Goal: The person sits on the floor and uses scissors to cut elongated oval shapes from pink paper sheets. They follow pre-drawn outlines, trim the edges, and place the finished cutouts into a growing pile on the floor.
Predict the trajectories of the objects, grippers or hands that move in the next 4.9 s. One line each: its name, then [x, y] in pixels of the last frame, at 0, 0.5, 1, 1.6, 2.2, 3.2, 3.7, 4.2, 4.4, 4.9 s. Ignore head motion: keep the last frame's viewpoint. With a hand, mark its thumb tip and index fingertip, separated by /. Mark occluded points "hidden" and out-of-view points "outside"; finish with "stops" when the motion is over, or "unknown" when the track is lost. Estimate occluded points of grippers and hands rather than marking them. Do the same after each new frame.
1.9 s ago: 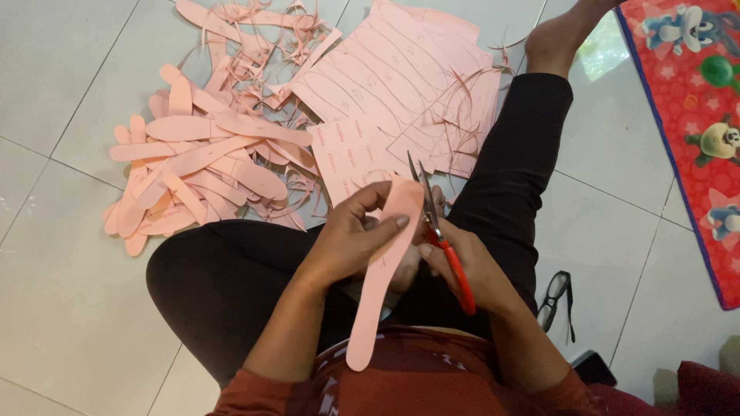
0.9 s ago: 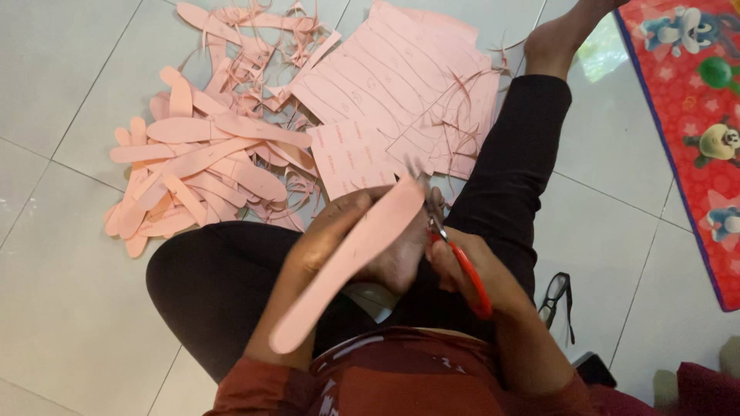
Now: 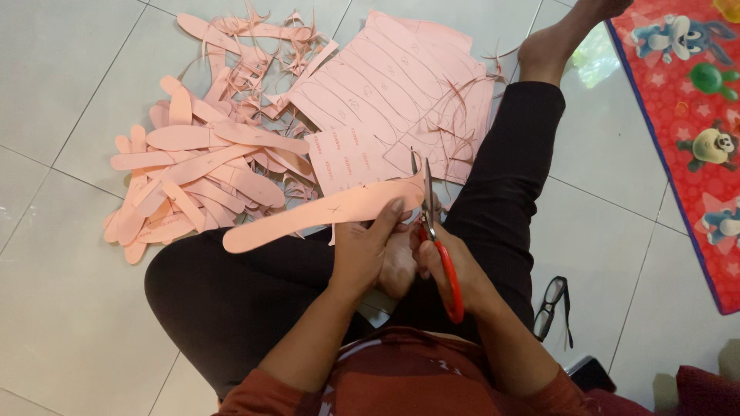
red-handled scissors: [430, 229] [428, 238] [426, 246] [425, 237] [426, 238] [424, 228] [431, 195] [403, 182] [402, 190] [437, 175]
pink elongated paper cutout: [328, 211] [310, 196] [292, 182] [315, 153] [335, 141] [325, 137] [268, 121] [259, 135] [235, 125] [218, 143]
pink sheet with drawn outlines: [347, 159] [347, 159] [347, 159] [347, 159] [347, 159] [347, 159] [347, 159] [347, 159] [344, 164] [393, 138]
left hand: [396, 204]/[399, 198] [384, 205]/[386, 197] [376, 208]/[379, 203] [400, 202]/[391, 191] [405, 209]/[398, 194] [400, 202]/[397, 190] [382, 189]/[380, 182] [376, 190]/[320, 166] [365, 173]/[349, 157] [384, 170]/[366, 138]
right hand: [422, 239]/[413, 250] [419, 248]/[417, 263] [421, 257]/[425, 275] [418, 242]/[407, 247] [414, 250]/[411, 245] [417, 238]/[421, 259] [421, 203]/[423, 224] [382, 199]/[412, 191] [382, 210]/[406, 202] [415, 189]/[424, 182]

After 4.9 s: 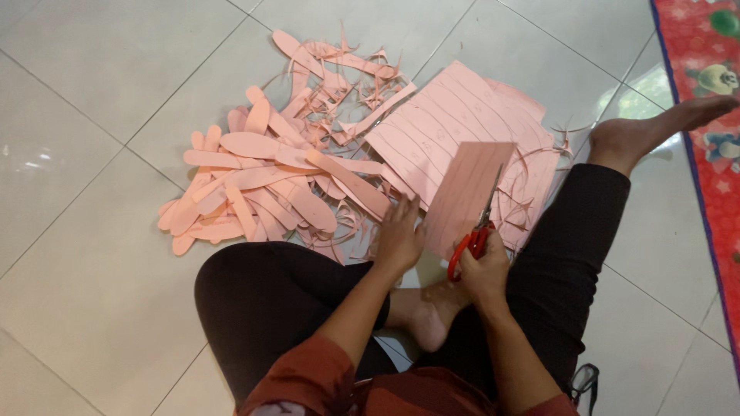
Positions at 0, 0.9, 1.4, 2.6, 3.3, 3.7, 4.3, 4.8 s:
red-handled scissors: [481, 229] [478, 231] [507, 231] [452, 276] [449, 297] [455, 304] stops
pink sheet with drawn outlines: [466, 199] [467, 191] [455, 182] [391, 129] [460, 171] [465, 175] [458, 172] [472, 177]
left hand: [431, 213]/[421, 179] [432, 158]/[435, 158] [408, 211]/[396, 183] [388, 191]/[373, 171] [432, 227]/[412, 190] [432, 236]/[407, 193] [428, 236]/[401, 193] [427, 240]/[411, 202]
right hand: [457, 238]/[467, 232] [455, 242]/[465, 232] [484, 232]/[486, 227] [437, 302]/[427, 279] [455, 336]/[419, 293] [459, 330]/[434, 319] [445, 315]/[443, 331] [451, 309]/[441, 321]

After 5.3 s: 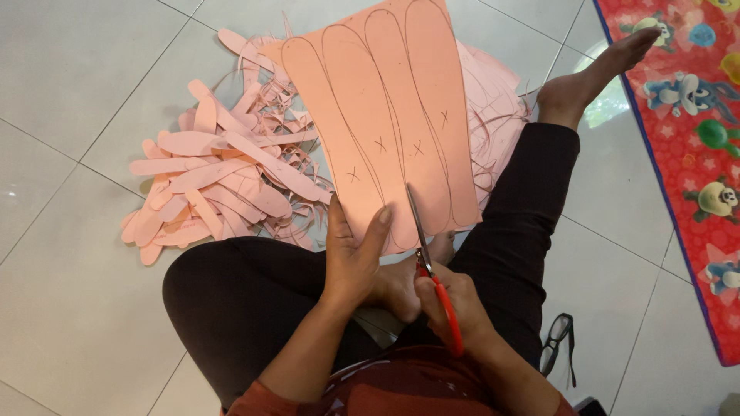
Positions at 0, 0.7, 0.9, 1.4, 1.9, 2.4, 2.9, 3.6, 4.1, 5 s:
pink sheet with drawn outlines: [387, 125] [360, 131] [390, 144] [387, 147] [378, 158] [390, 160] [399, 161] [397, 166] [392, 165] [408, 196]
left hand: [386, 212]/[365, 180] [361, 205]/[345, 177] [380, 215]/[367, 185] [381, 212]/[368, 184] [373, 207]/[357, 179] [382, 210]/[369, 182] [386, 212]/[379, 187] [387, 216]/[377, 189] [382, 212]/[368, 183] [396, 220]/[392, 202]
right hand: [420, 278]/[420, 294] [421, 289]/[408, 301] [422, 277]/[413, 293] [419, 273]/[418, 293] [410, 279]/[404, 275] [415, 273]/[417, 290] [422, 295]/[414, 287] [424, 287]/[411, 282] [415, 279]/[417, 284] [430, 271]/[414, 277]

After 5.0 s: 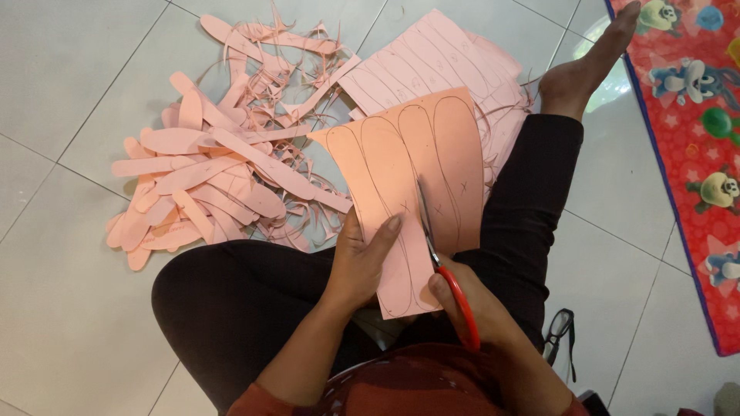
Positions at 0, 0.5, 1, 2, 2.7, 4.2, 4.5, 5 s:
red-handled scissors: [436, 261] [432, 260] [433, 260] [429, 256] [433, 254] [434, 247] stops
pink sheet with drawn outlines: [407, 194] [405, 192] [403, 188] [396, 221] [389, 247] [385, 271] [378, 274] [373, 282]
left hand: [395, 219]/[390, 200] [394, 219]/[389, 203] [391, 217]/[384, 195] [390, 207]/[387, 195] [389, 206]/[387, 194] [397, 223]/[398, 212] [395, 228]/[398, 216] [397, 238]/[402, 224]
right hand: [432, 272]/[414, 277] [427, 267]/[416, 291] [428, 268]/[422, 292] [424, 259]/[419, 285] [427, 265]/[418, 277] [425, 253]/[427, 280] [428, 258]/[425, 277] [431, 260]/[420, 275]

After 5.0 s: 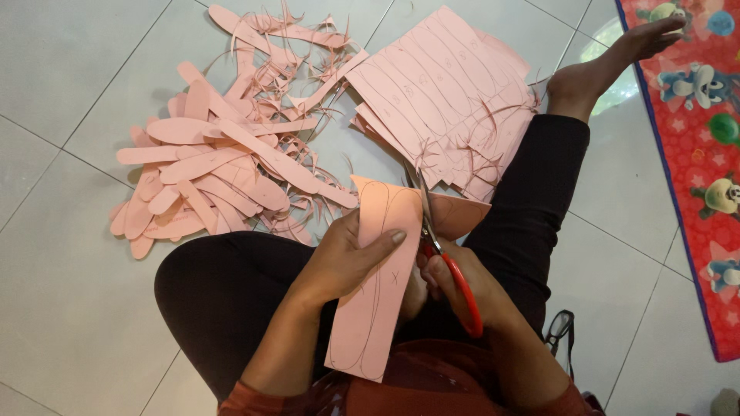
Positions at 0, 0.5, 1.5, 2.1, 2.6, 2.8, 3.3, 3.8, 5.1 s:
red-handled scissors: [434, 242] [438, 251] [429, 225] [445, 245] [430, 246] [431, 244] [435, 240] [436, 254] [441, 260]
pink sheet with drawn outlines: [375, 277] [363, 280] [350, 241] [381, 270] [388, 275] [389, 276] [379, 272] [375, 286] [365, 292]
pink paper piece with two outlines: [456, 216] [454, 226] [463, 202] [465, 213] [467, 215] [466, 214] [383, 162] stops
left hand: [401, 234]/[405, 220] [389, 242]/[396, 224] [376, 240]/[400, 232] [351, 219]/[390, 225] [398, 233]/[406, 217] [397, 233]/[405, 217] [387, 231]/[396, 210] [392, 247]/[403, 227] [391, 257]/[402, 243]
right hand: [433, 257]/[422, 272] [434, 262]/[436, 286] [432, 238]/[419, 232] [440, 263]/[430, 259] [426, 259]/[408, 255] [432, 250]/[414, 269] [431, 248]/[426, 267] [418, 271]/[451, 219] [433, 278]/[428, 273]

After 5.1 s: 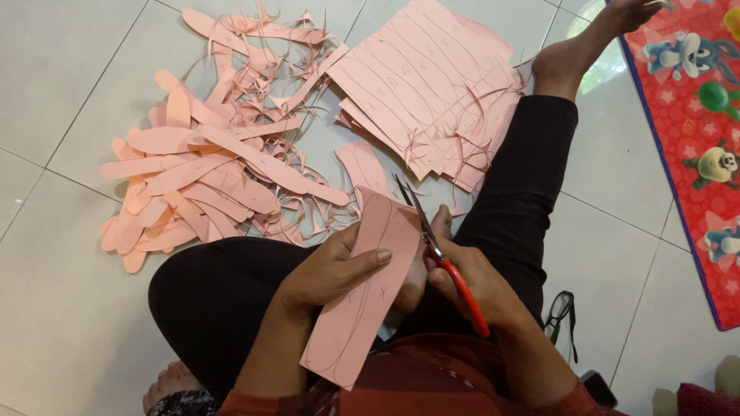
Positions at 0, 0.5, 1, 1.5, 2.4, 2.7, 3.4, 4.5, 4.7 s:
red-handled scissors: [436, 251] [454, 212] [442, 215] [443, 225] [432, 242] [433, 245] [432, 257] [430, 248] [430, 250]
pink sheet with drawn outlines: [363, 289] [361, 200] [341, 212] [335, 203] [318, 181] [316, 173] [312, 152] [367, 129] [366, 129]
left hand: [386, 252]/[397, 237] [409, 229]/[412, 206] [396, 212]/[403, 204] [387, 206]/[391, 195] [404, 208]/[401, 200] [398, 208]/[397, 201] [389, 219]/[389, 211] [393, 204]/[368, 164] [394, 205]/[370, 166]
right hand: [429, 270]/[425, 265] [458, 219]/[430, 241] [442, 233]/[412, 228] [448, 238]/[414, 243] [443, 255]/[398, 235] [440, 260]/[420, 220] [426, 276]/[427, 278] [426, 256]/[425, 278] [428, 256]/[430, 285]

